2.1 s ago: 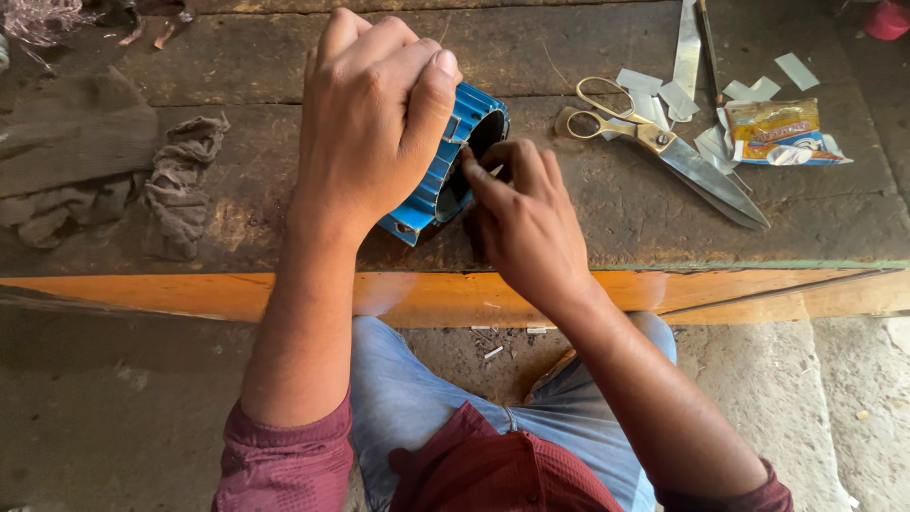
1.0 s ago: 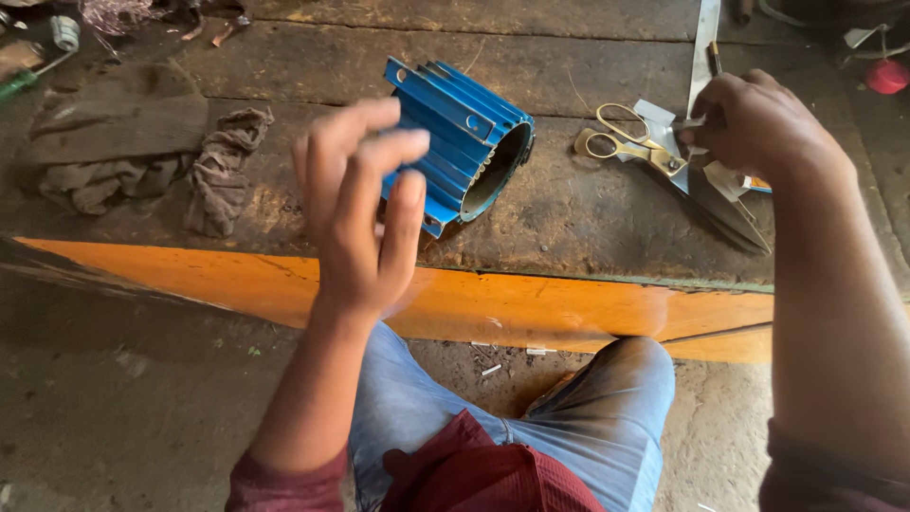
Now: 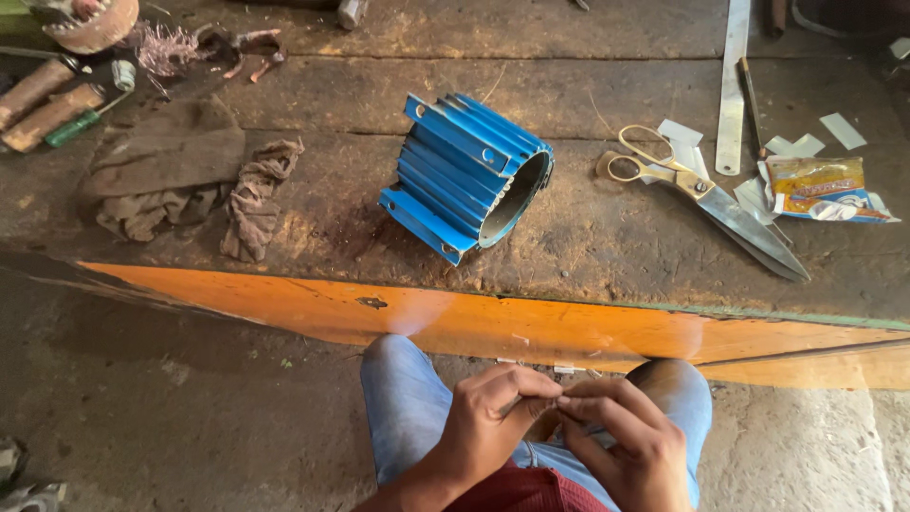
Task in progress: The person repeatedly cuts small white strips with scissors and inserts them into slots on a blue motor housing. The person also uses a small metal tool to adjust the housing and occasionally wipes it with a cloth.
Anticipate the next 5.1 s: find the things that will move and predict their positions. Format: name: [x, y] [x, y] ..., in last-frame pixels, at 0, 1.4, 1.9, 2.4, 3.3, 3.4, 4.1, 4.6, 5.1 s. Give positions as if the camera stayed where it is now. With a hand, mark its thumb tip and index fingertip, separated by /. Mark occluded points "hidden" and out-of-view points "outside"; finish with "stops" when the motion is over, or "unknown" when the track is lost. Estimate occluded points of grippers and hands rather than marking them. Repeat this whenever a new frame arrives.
large brass-handled scissors: [704, 192] [704, 192] [704, 192] [704, 192] [704, 192] [704, 192] [704, 192] [693, 227] [697, 221]
small white strip: [560, 400] [576, 389] [561, 396] [559, 400] [573, 382] [566, 383] [572, 286] [577, 202] [582, 203]
left hand: [554, 400]/[549, 390] [564, 404]/[571, 388] [558, 396]/[557, 387] [560, 396]/[558, 388] [572, 392]/[569, 383] [570, 391]/[568, 381] [631, 235]/[623, 235] [598, 256]/[608, 228] [598, 256]/[615, 230]
right hand: [564, 425]/[567, 403] [586, 409]/[590, 385] [577, 415]/[577, 398] [572, 415]/[577, 402] [581, 400]/[590, 386] [582, 398]/[589, 381] [674, 252]/[682, 217] [650, 229]/[672, 221] [652, 225]/[677, 223]

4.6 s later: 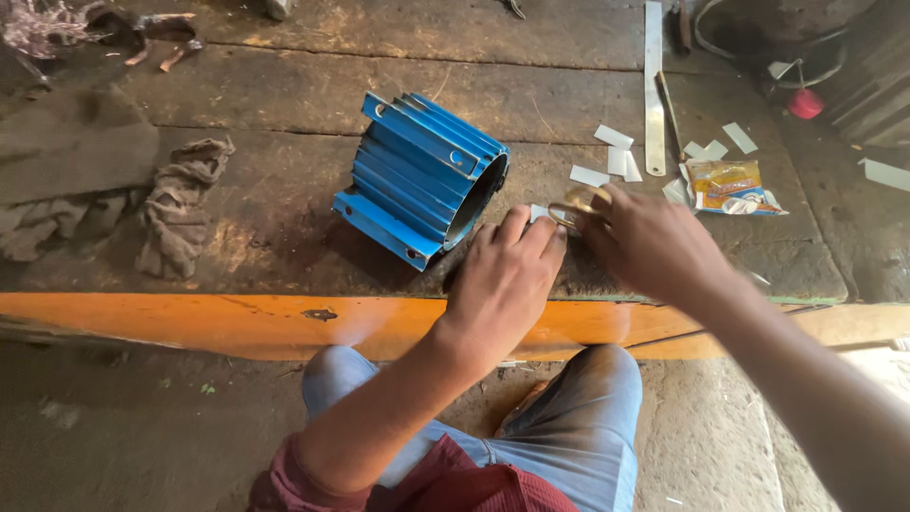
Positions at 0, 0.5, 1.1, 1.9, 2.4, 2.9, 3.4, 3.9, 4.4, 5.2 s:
blue finned motor housing: [424, 178] [424, 178] [424, 178] [424, 178] [424, 178] [424, 178] [424, 178] [424, 178] [424, 178] [406, 209]
large brass-handled scissors: [633, 232] [636, 227] [664, 205] [677, 238] [638, 248] [644, 242] [626, 182] [640, 191] stops
small white strip: [539, 213] [549, 218] hidden hidden [548, 220] [547, 216] [539, 253] [530, 299] [534, 303] [469, 263]
left hand: [545, 262]/[552, 234] [546, 262]/[561, 236] [564, 231]/[577, 224] [561, 198]/[561, 194] [547, 266]/[551, 245] [544, 262]/[553, 244] [552, 229]/[556, 224] [518, 306]/[521, 288] [516, 294]/[515, 288] [372, 210]/[374, 221]
right hand: [588, 233]/[606, 225] [589, 229]/[610, 226] [621, 213]/[617, 216] [625, 229]/[648, 215] [582, 232]/[602, 214] [581, 238]/[590, 216] [609, 187]/[627, 154] [538, 311]/[545, 286] [539, 306]/[547, 287] [478, 275]/[482, 258]

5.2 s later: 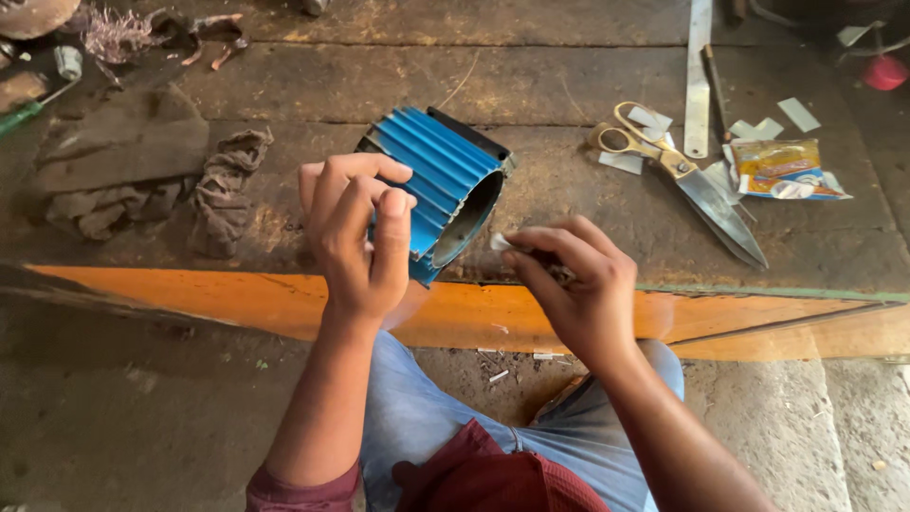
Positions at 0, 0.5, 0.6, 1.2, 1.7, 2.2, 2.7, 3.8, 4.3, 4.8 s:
blue finned motor housing: [434, 188] [436, 181] [435, 180] [439, 176] [441, 180] [445, 175] [448, 174] [449, 181] [452, 182] [477, 168]
small white strip: [500, 243] [488, 238] [486, 237] [472, 232] hidden hidden hidden hidden hidden hidden
left hand: [402, 189]/[406, 200] [400, 194]/[411, 199] [400, 193]/[411, 198] [401, 197]/[413, 201] [404, 197]/[413, 202] [405, 198]/[415, 199] [407, 196]/[413, 204] [407, 202]/[410, 209] [449, 264]/[356, 193] [486, 234]/[450, 132]
right hand: [510, 255]/[514, 238] [465, 228]/[463, 209] [462, 224]/[472, 210] [466, 250]/[475, 220] [459, 224]/[464, 210] [464, 236]/[461, 220] [465, 228]/[479, 218] [470, 269]/[459, 222] [681, 163]/[684, 154] [674, 123]/[677, 108]

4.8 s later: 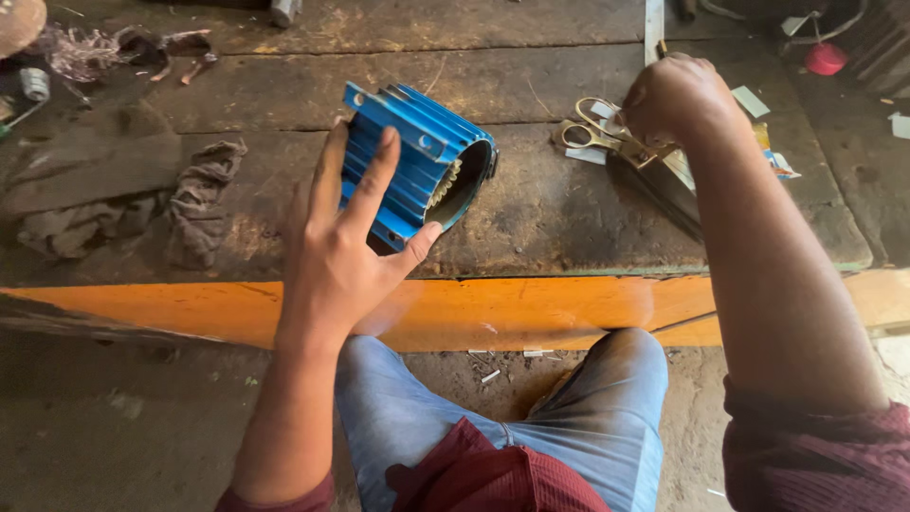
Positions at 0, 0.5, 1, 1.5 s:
blue finned motor housing: [419, 164] [429, 145] [404, 176] [417, 164]
small white strip: [603, 110] [623, 104] [593, 206] [592, 217]
left hand: [438, 228]/[392, 131] [452, 161]/[410, 99] [408, 162]/[385, 133] [468, 87]/[450, 67]
right hand: [625, 122]/[626, 109] [640, 118]/[643, 105] [609, 207]/[604, 187] [606, 209]/[611, 191]

